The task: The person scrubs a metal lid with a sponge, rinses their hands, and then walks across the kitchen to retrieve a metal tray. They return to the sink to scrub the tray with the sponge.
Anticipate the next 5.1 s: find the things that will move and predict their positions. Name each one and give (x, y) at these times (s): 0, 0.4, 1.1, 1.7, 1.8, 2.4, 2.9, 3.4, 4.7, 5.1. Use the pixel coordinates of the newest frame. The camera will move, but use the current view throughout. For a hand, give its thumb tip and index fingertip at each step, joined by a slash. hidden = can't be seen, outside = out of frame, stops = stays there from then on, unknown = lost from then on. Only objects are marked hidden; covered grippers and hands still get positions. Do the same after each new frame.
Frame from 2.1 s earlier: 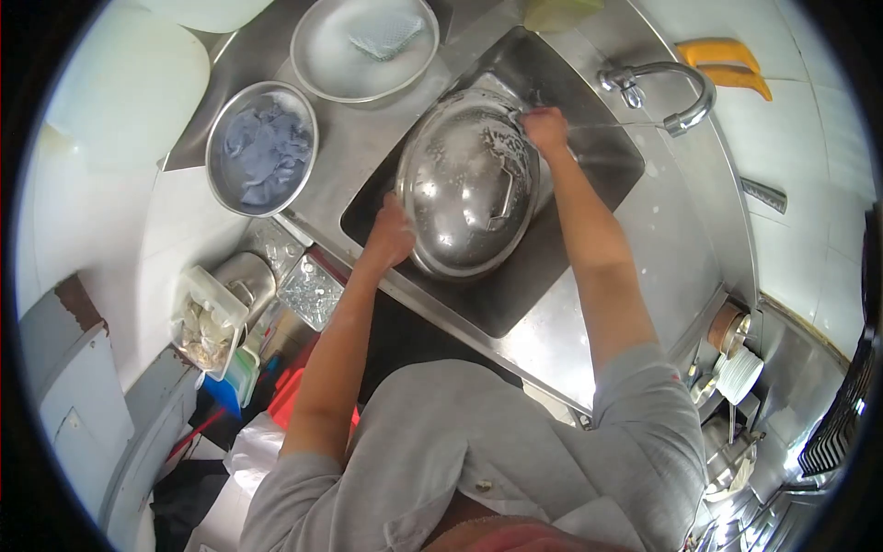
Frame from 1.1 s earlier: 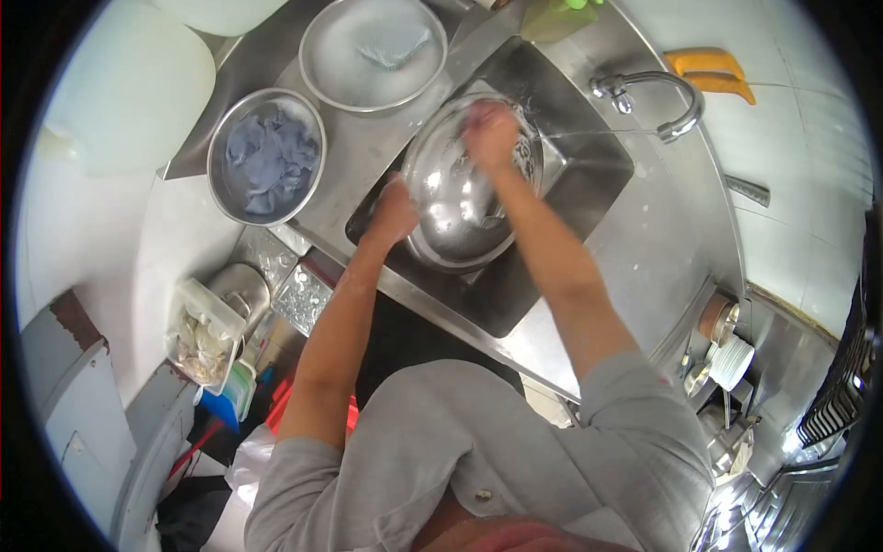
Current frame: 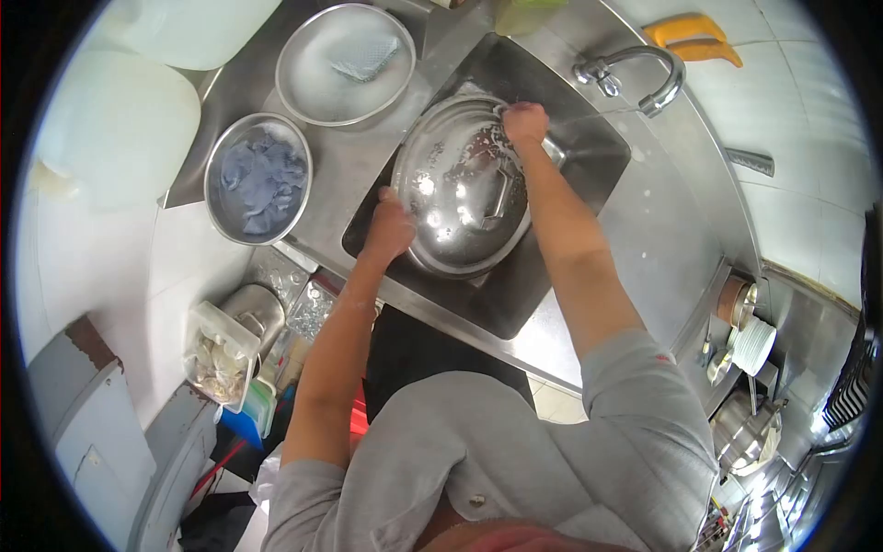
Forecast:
green scouring pad: (505, 113) (506, 114) (486, 113) (529, 134) (526, 128) (495, 106) (475, 100) (513, 116) (421, 212) (512, 137)
left hand: (408, 213)/(388, 194) (405, 219)/(385, 202) (403, 218)/(383, 200) (422, 181)/(407, 171) (425, 218)/(411, 204) (417, 213)/(405, 206) (416, 230)/(397, 207) (414, 226)/(395, 211) (412, 217)/(397, 197) (419, 208)/(401, 197)
right hand: (497, 111)/(498, 108) (501, 115)/(502, 112) (477, 124)/(479, 118) (534, 131)/(535, 134) (531, 121)/(532, 124) (497, 102)/(496, 101) (459, 123)/(463, 119) (502, 111)/(502, 107) (439, 225)/(429, 218) (513, 145)/(516, 139)

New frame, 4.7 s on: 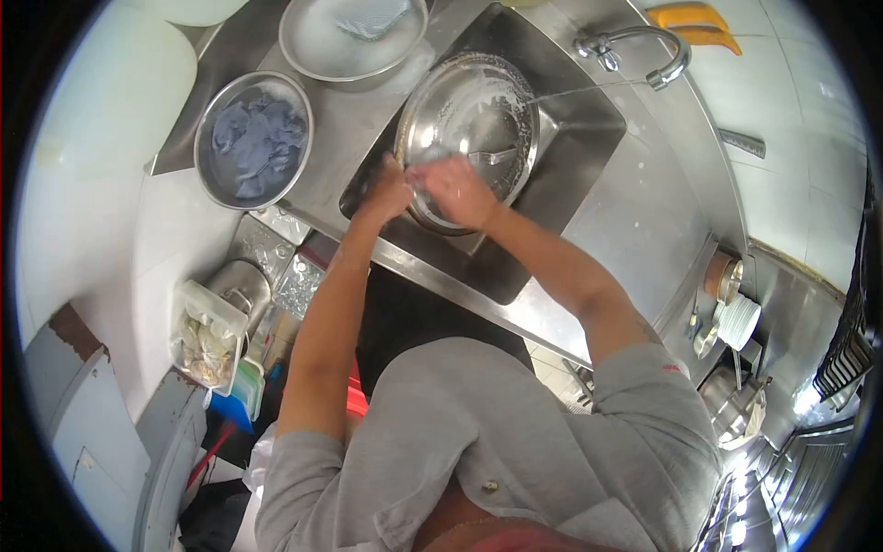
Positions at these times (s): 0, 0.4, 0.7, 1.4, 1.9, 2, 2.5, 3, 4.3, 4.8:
large round metal lid: (466, 141) (470, 142) (475, 140) (558, 187) (603, 273) (643, 298) (647, 288) (658, 273) (654, 236) (666, 236)
green scouring pad: (421, 174) (511, 105) (479, 202) (596, 324) (651, 353) (655, 351) (697, 334) (588, 122) (654, 238) (653, 203)
left hand: (410, 180)/(393, 161) (417, 172)/(398, 161) (418, 172)/(408, 166) (585, 186)/(582, 150) (637, 274)/(645, 234) (664, 317)/(680, 284) (610, 349)/(615, 345) (583, 293)/(585, 246) (623, 185)/(618, 156) (627, 192)/(624, 161)
right hand: (439, 188)/(430, 180) (511, 113)/(515, 107) (486, 198)/(491, 196) (618, 327)/(617, 312) (666, 355)/(667, 341) (670, 354)/(671, 339) (709, 342)/(711, 326) (585, 149)/(598, 113) (646, 252)/(648, 244) (651, 211)/(652, 205)

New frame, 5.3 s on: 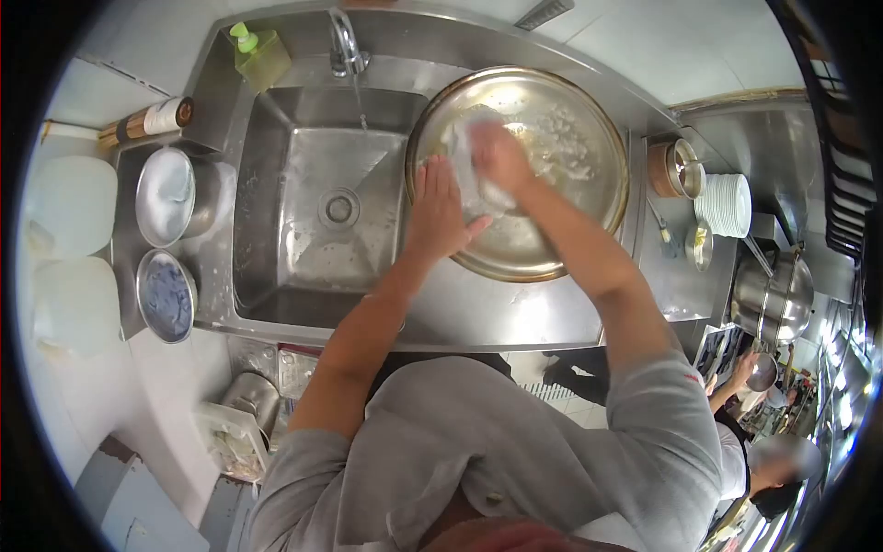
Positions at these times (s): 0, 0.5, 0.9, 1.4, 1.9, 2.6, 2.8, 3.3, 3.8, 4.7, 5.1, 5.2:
large round metal lid: (517, 174) (491, 175) (496, 173) (497, 172) (501, 176) (510, 180) (510, 180) (513, 177) (530, 179) (508, 225) (478, 230) (477, 229)
green scouring pad: (475, 134) (473, 100) (452, 102) (410, 156) (463, 138) (471, 220) (517, 259) (554, 234) (530, 231) (500, 142) (525, 170) (522, 160)
left hand: (486, 219)/(448, 164) (463, 250)/(450, 201) (437, 231)/(446, 202) (435, 228)/(445, 198) (438, 224)/(447, 194) (442, 225)/(445, 199) (443, 225)/(447, 196) (447, 221)/(458, 192) (468, 198)/(459, 187) (423, 212)/(407, 171) (387, 213)/(372, 177) (388, 210)/(373, 173)
right hand: (482, 143)/(477, 134) (472, 103)/(471, 98) (450, 114)/(450, 114) (431, 138)/(434, 139) (463, 146)/(465, 147) (479, 225)/(482, 226) (517, 284)/(518, 280) (554, 242)/(552, 239) (528, 242)/(528, 240) (499, 146)/(497, 137) (532, 179)/(527, 169) (524, 168)/(520, 159)

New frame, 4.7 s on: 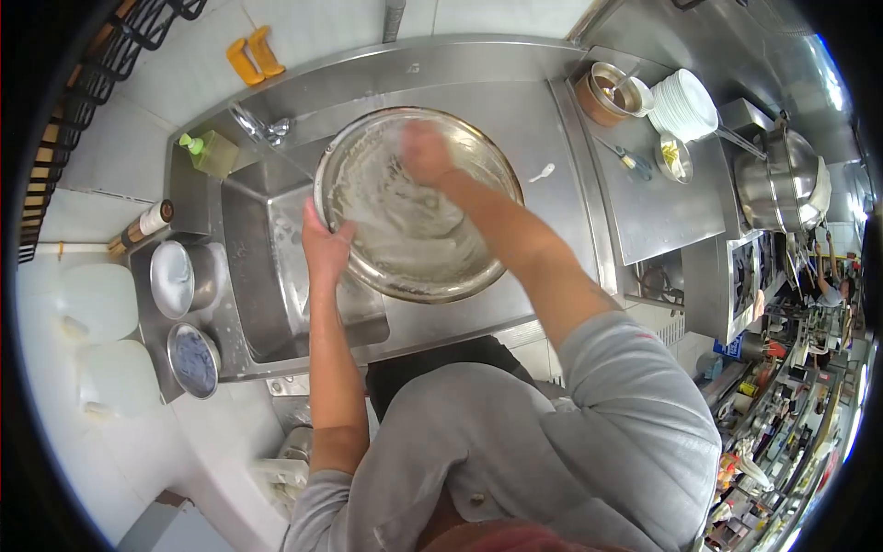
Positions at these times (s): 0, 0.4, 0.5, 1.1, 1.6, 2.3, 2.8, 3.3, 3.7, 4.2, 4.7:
large round metal lid: (419, 204) (403, 220) (402, 219) (380, 222) (370, 223) (378, 223) (383, 222) (389, 223) (387, 222) (371, 224) (337, 252)
green scouring pad: (407, 142) (442, 156) (436, 149) (421, 150) (348, 158) (397, 212) (366, 202) (380, 181) (362, 228) (403, 178) (339, 217)
left hand: (350, 222)/(328, 196) (328, 234)/(310, 211) (328, 232)/(310, 208) (309, 237)/(293, 211) (300, 235)/(286, 213) (304, 223)/(294, 202) (309, 221)/(298, 200) (313, 230)/(304, 211) (313, 220)/(304, 203) (303, 222)/(295, 202) (268, 270)/(260, 261)
right hand: (406, 146)/(403, 140) (451, 161)/(443, 154) (441, 155)/(434, 149) (427, 150)/(423, 145) (360, 162)/(353, 157) (407, 200)/(403, 200) (379, 198)/(377, 197) (377, 191)/(376, 193) (367, 218)/(366, 219) (401, 186)/(398, 184) (347, 220)/(343, 216)

